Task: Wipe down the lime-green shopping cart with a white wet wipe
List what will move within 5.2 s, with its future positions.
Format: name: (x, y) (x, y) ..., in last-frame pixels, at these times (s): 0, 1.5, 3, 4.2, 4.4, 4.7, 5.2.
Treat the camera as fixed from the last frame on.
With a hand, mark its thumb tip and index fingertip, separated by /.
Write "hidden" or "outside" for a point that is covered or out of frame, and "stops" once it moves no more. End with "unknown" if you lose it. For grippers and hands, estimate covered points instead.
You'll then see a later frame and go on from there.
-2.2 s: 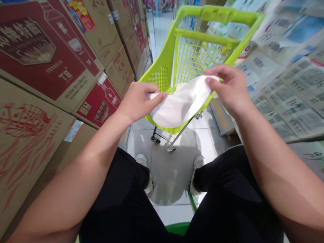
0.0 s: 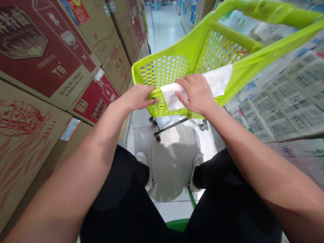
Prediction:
lime-green shopping cart: (205, 64) (214, 65) stops
white wet wipe: (197, 86) (201, 93) (225, 87) (202, 96) (209, 93) (202, 95) (207, 92)
left hand: (156, 100)/(156, 95) (164, 105)/(162, 102) (163, 108)/(159, 104) (164, 108)/(167, 84) (164, 108)/(166, 91) (165, 106)/(162, 104) (166, 106)/(172, 83)
right hand: (176, 91)/(177, 84) (180, 93)/(177, 94) (196, 83)/(200, 88) (183, 100)/(185, 91) (194, 89)/(195, 89) (183, 97)/(186, 90) (189, 92)/(190, 85)

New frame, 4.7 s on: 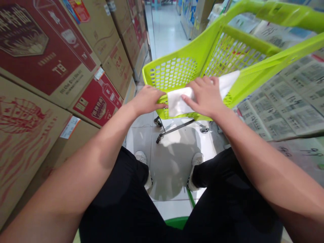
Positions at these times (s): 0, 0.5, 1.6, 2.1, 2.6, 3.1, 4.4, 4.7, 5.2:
white wet wipe: (201, 95) (206, 91) (194, 95) (192, 97) (199, 94) (200, 94) (237, 84) (199, 97) (196, 98)
left hand: (165, 105)/(162, 103) (166, 105)/(171, 83) (165, 105)/(168, 95) (161, 106)/(163, 100) (165, 106)/(165, 97) (164, 106)/(167, 96) (160, 110)/(158, 106) stops
right hand: (182, 96)/(186, 89) (188, 91)/(190, 85) (179, 101)/(181, 89) (175, 104)/(177, 90) (180, 103)/(181, 88) (182, 101)/(184, 89) (211, 73)/(208, 78) (181, 98)/(180, 92) (176, 103)/(175, 92)

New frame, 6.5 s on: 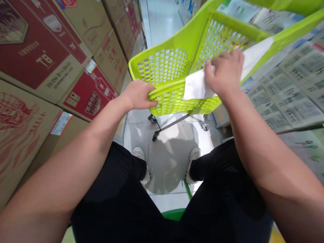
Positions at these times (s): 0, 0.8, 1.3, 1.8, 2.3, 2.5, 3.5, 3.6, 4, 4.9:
lime-green shopping cart: (201, 55) (199, 54) (196, 56) (196, 56) (195, 55) (195, 55) (187, 52) (184, 52) (178, 49) (172, 49)
white wet wipe: (225, 71) (200, 83) (226, 71) (225, 71) (220, 71) (180, 88) (210, 75) (209, 77) (214, 72) (207, 84)
left hand: (155, 102)/(152, 99) (156, 103)/(150, 101) (152, 106)/(150, 103) (153, 105)/(150, 102) (153, 103)/(150, 100) (151, 103)/(149, 101) (165, 100)/(166, 94) (166, 99)/(166, 96) (172, 101)/(173, 97) (185, 97)/(187, 89)
right hand: (201, 63)/(202, 72) (178, 87)/(179, 80) (200, 74)/(198, 70) (201, 73)/(199, 67) (199, 72)/(198, 67) (168, 97)/(164, 82) (214, 91)/(205, 88) (213, 96)/(206, 91) (199, 95)/(195, 96) (202, 86)/(203, 93)

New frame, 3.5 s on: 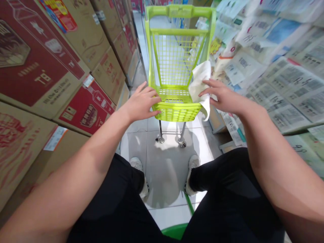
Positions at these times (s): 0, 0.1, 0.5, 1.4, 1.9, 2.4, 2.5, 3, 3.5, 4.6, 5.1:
lime-green shopping cart: (178, 68) (175, 68) (169, 66) (164, 66) (165, 65) (167, 65) (167, 66) (167, 66) (168, 65) (150, 68) (145, 72)
white wet wipe: (200, 86) (200, 89) (203, 84) (197, 96) (189, 103) (185, 110) (186, 113) (193, 111) (186, 115) (183, 102) (186, 108)
left hand: (160, 111)/(161, 105) (161, 110)/(161, 107) (166, 112)/(168, 108) (179, 108)/(180, 100) (172, 96)/(178, 97) (164, 98)/(175, 98) (170, 102)/(174, 100) (168, 112)/(172, 102) (174, 107)/(175, 102) (177, 81)/(180, 85) (147, 96)/(145, 90)
right hand: (206, 101)/(197, 98) (205, 105)/(198, 101) (191, 106)/(188, 106) (193, 98)/(195, 104) (189, 99)/(188, 95) (193, 101)/(195, 105) (192, 99)/(193, 103) (188, 111)/(196, 111) (177, 112)/(183, 112) (188, 103)/(188, 87) (186, 105)/(191, 105)

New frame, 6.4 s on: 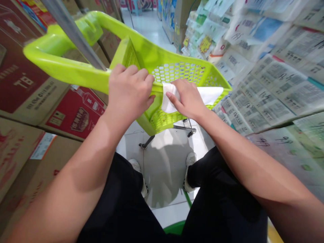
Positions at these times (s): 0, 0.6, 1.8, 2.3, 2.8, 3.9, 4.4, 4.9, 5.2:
lime-green shopping cart: (142, 71) (134, 71) (141, 71) stops
white wet wipe: (188, 97) (190, 97) (179, 95) (178, 94) (185, 94) (191, 95) (191, 95) (190, 96) (170, 94)
left hand: (162, 94)/(163, 84) (149, 89)/(150, 84) (154, 90)/(165, 70) (154, 90)/(162, 69) (153, 90)/(160, 73) (162, 95)/(159, 83) (163, 92)/(157, 78) (163, 89)/(155, 83) (166, 88)/(156, 82)
right hand: (166, 92)/(167, 88) (189, 86)/(193, 89) (182, 79)/(181, 81) (170, 82)/(173, 79) (174, 81)/(183, 80) (185, 74)/(187, 84) (186, 76)/(188, 87) (187, 76)/(189, 88) (170, 82)/(167, 87)

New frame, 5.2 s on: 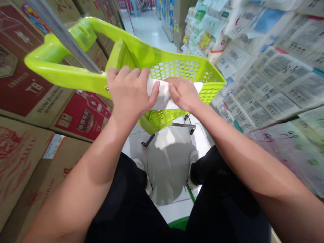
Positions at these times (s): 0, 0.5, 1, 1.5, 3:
lime-green shopping cart: (139, 73) (138, 73) (140, 73) (141, 73) (146, 76)
white wet wipe: (170, 93) (167, 93) (187, 86) (177, 85) (180, 98)
left hand: (164, 87)/(154, 82) (167, 86)/(157, 76) (181, 90)/(160, 55) (177, 89)/(160, 54) (138, 79)/(111, 54)
right hand: (168, 81)/(166, 86) (161, 86)/(162, 85) (151, 77)/(154, 87) (157, 78)/(155, 82) (184, 97)/(188, 96)

